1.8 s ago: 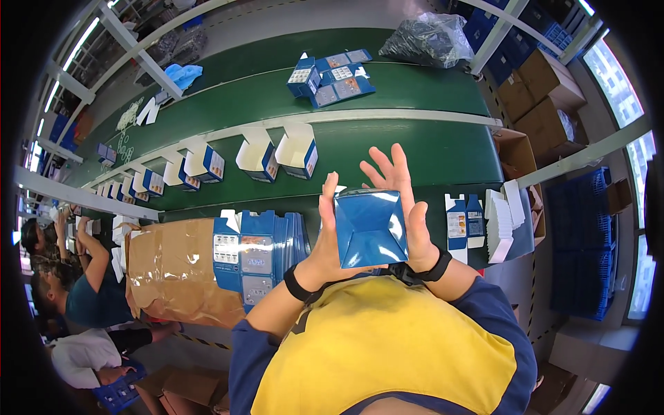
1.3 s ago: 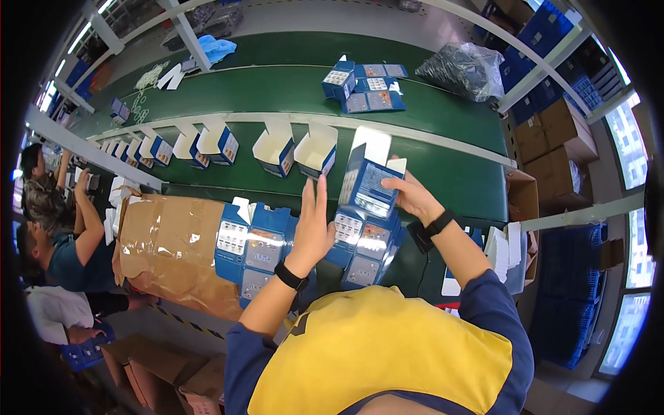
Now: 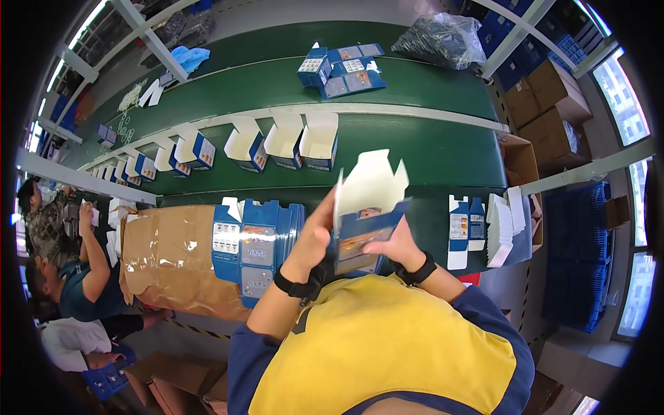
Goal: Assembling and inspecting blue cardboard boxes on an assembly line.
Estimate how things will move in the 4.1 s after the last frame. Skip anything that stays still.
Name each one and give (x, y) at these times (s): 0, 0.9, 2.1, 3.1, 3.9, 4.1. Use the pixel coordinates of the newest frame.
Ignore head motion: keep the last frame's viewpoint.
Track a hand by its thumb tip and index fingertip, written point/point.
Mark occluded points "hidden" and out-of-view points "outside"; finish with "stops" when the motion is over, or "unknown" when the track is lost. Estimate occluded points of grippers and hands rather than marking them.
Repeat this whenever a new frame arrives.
blue cardboard box: (368, 213) (379, 231) (390, 227) (338, 128) (283, 143) (283, 143)
blue cardboard box: hidden hidden hidden (371, 221) (378, 222) (387, 218)
left hand: (336, 231)/(343, 187) (372, 261)/(369, 227) (373, 257)/(369, 208) (355, 233)/(335, 195) (364, 200)/(348, 186) (373, 215)/(353, 185)
right hand: (358, 253)/(380, 183) (402, 218)/(391, 171) (369, 224)/(361, 193) (341, 148)/(367, 111) (388, 253)/(398, 221) (406, 246)/(395, 185)

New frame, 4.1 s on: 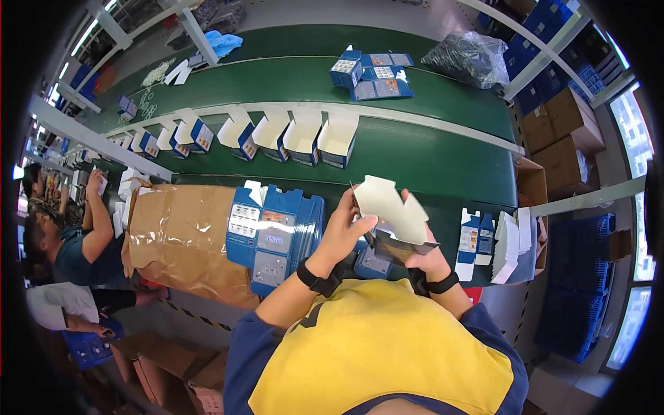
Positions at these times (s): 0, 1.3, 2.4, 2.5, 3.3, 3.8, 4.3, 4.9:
blue cardboard box: (392, 221) (399, 235) (375, 192) (366, 152) (333, 136) stops
blue cardboard box: hidden hidden (375, 248) (375, 248) (377, 231) (377, 229) (386, 233) (381, 228)
left hand: (378, 217)/(362, 186) (383, 265)/(372, 213) (368, 228)/(383, 198) (356, 215)/(346, 172) (374, 232)/(350, 196) (357, 205)/(349, 189) (367, 245)/(355, 192) (376, 259)/(376, 213)
right hand: (407, 250)/(404, 191) (390, 240)/(388, 205) (399, 175)/(382, 175) (389, 160)/(374, 154) (386, 241)/(406, 229) (396, 271)/(383, 208) (402, 280)/(403, 177) (393, 229)/(394, 178)

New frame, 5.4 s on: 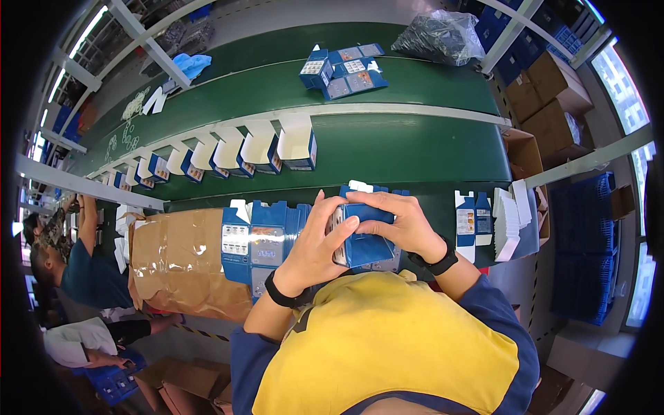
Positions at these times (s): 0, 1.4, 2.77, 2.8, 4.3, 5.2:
blue cardboard box: (365, 234) (322, 144) stops
blue cardboard box: hidden (374, 221) (387, 231) (388, 232) (397, 232) (356, 131)
left hand: (363, 255)/(362, 219) (367, 228)/(340, 199) (369, 248)/(337, 194) (369, 247)/(337, 194) (389, 264)/(381, 218) (381, 227)/(355, 194)
right hand: (360, 232)/(353, 195) (384, 188)/(412, 164) (411, 277)/(385, 177) (412, 278)/(386, 179) (389, 230)/(375, 194) (361, 153)/(381, 112)

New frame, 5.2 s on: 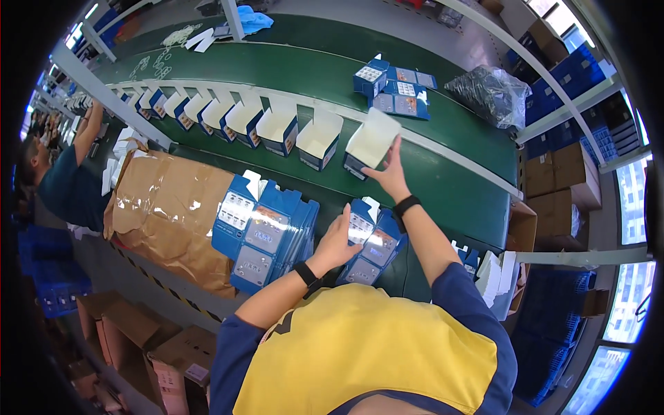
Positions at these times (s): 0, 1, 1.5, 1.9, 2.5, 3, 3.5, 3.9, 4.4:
blue cardboard box: (370, 145) (398, 164) stops
blue cardboard box: (371, 242) (380, 242) (388, 255) (400, 254) (395, 264) (386, 262) (409, 245) (397, 167) (367, 152)
blue cardboard box: hidden hidden hidden hidden hidden hidden hidden (384, 245) (387, 230)
left hand: (359, 246)/(346, 205) (376, 234)/(372, 204) (368, 268)/(365, 203) (375, 271)/(377, 209) (385, 289)/(395, 255) (375, 286)/(390, 246) (401, 277)/(405, 216) (350, 231)/(358, 190) (387, 240)/(370, 206)
right hand: (367, 168)/(402, 136) (370, 281)/(414, 215) (399, 300)/(419, 200) (410, 282)/(429, 202) (405, 272)/(419, 225) (386, 258)/(390, 221) (468, 225)/(445, 183) (401, 182)/(401, 161) (403, 231)/(410, 219)

